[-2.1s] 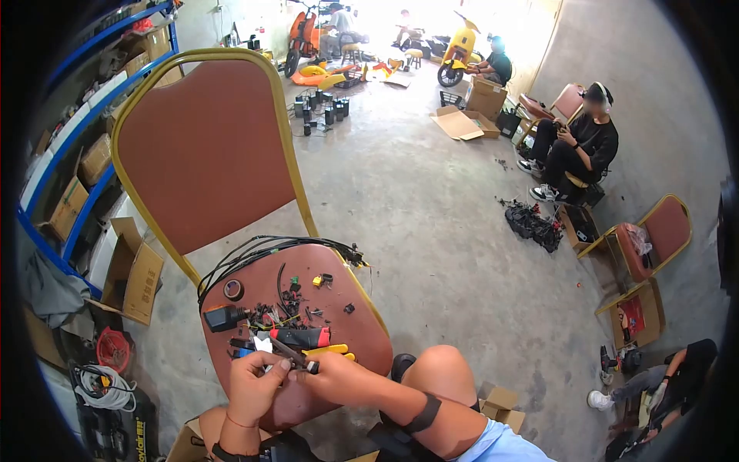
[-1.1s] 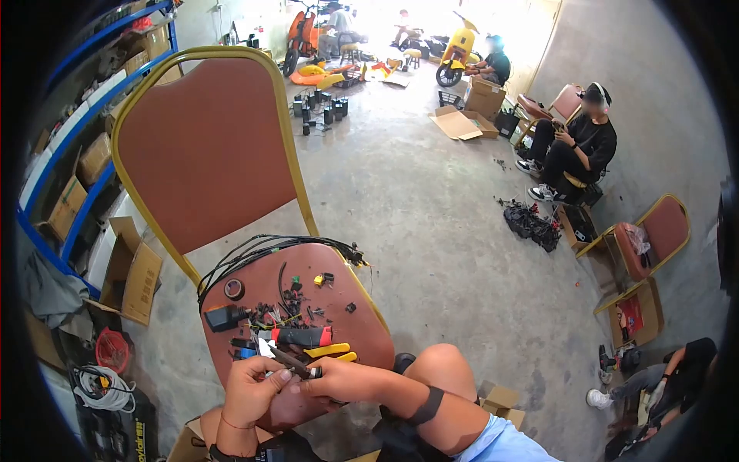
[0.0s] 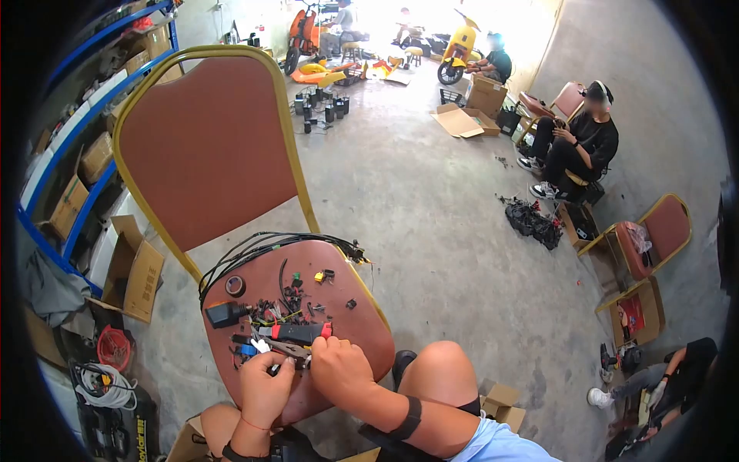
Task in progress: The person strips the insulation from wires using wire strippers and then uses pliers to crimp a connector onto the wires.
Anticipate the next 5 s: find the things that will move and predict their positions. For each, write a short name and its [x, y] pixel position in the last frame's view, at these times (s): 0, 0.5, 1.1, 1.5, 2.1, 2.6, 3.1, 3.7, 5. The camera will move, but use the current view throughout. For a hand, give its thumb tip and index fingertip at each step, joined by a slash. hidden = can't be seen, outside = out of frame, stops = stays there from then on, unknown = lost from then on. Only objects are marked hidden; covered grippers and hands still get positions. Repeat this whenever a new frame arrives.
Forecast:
black wire with white connectors: [263, 350] [260, 345] [259, 348] [263, 346] [259, 344] [268, 349] [229, 337] [268, 337] [273, 339]
left hand: [291, 361]/[286, 362] [286, 361]/[286, 360] [286, 359]/[285, 361] [286, 367]/[287, 367] [285, 363]/[286, 364] [297, 361]/[296, 363] [262, 342]/[263, 338] [260, 340]/[268, 334] [264, 341]/[271, 335]
right hand: [317, 358]/[323, 354] [294, 367]/[312, 366] [309, 356]/[318, 352] [293, 384]/[312, 396] [289, 378]/[308, 380] [306, 363]/[317, 357] [289, 362]/[296, 371] [289, 377]/[288, 383] [307, 390]/[282, 379]

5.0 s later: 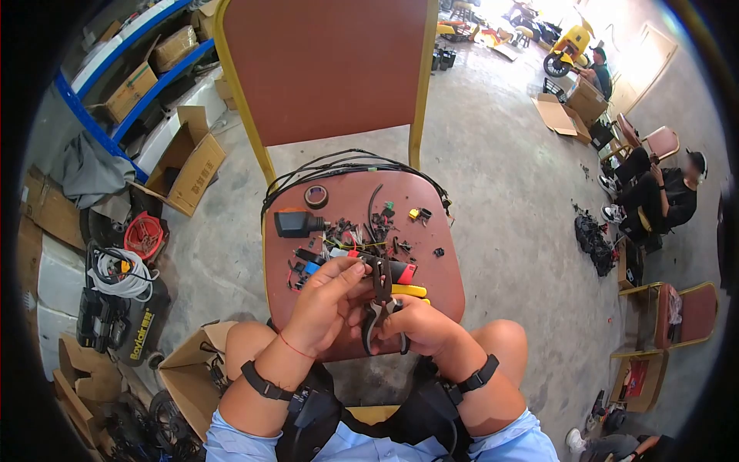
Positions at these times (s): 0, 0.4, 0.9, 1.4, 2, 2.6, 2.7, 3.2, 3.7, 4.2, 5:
dark metal cutting pliers: [383, 300] [384, 299] [373, 295] [377, 301] [368, 306] [370, 309] [370, 310] [388, 301] [386, 300] [391, 296] [387, 307]
black wire with white connectors: [365, 267] [363, 266] [356, 266] [361, 267] [357, 267] [354, 265] [353, 265] [313, 253] stops
left hand: [355, 267]/[363, 262] [354, 262]/[362, 262] [345, 263]/[352, 264] [351, 263]/[357, 265] [345, 266]/[351, 263] [350, 266]/[354, 266] [347, 265]/[350, 267] [361, 273]/[357, 263] [363, 277]/[357, 267] [362, 280]/[357, 272] [358, 285]/[356, 278]
right hand: [380, 334]/[353, 314] [385, 336]/[356, 317] [372, 330]/[347, 319] [376, 339]/[350, 325] [370, 343]/[341, 327] [372, 345]/[343, 324] [370, 345]/[344, 324] [381, 329]/[365, 310] [384, 319]/[381, 298] [390, 310]/[393, 288] [369, 315]/[383, 308]

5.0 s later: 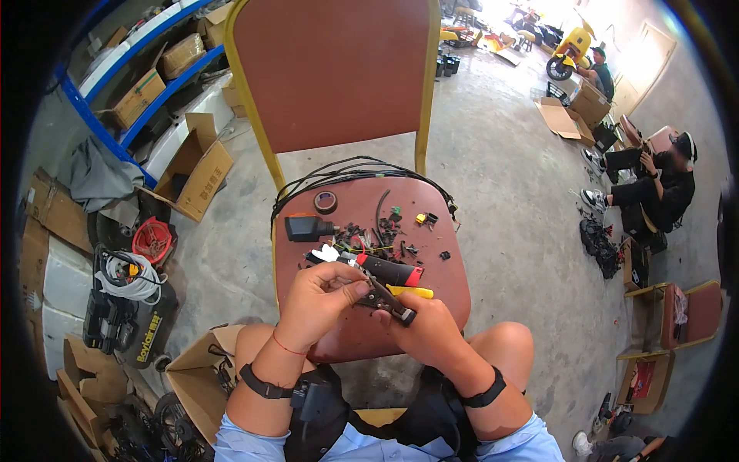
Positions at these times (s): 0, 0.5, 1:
right hand: [378, 314]/[391, 309] [370, 348]/[387, 351] [389, 335]/[368, 320]

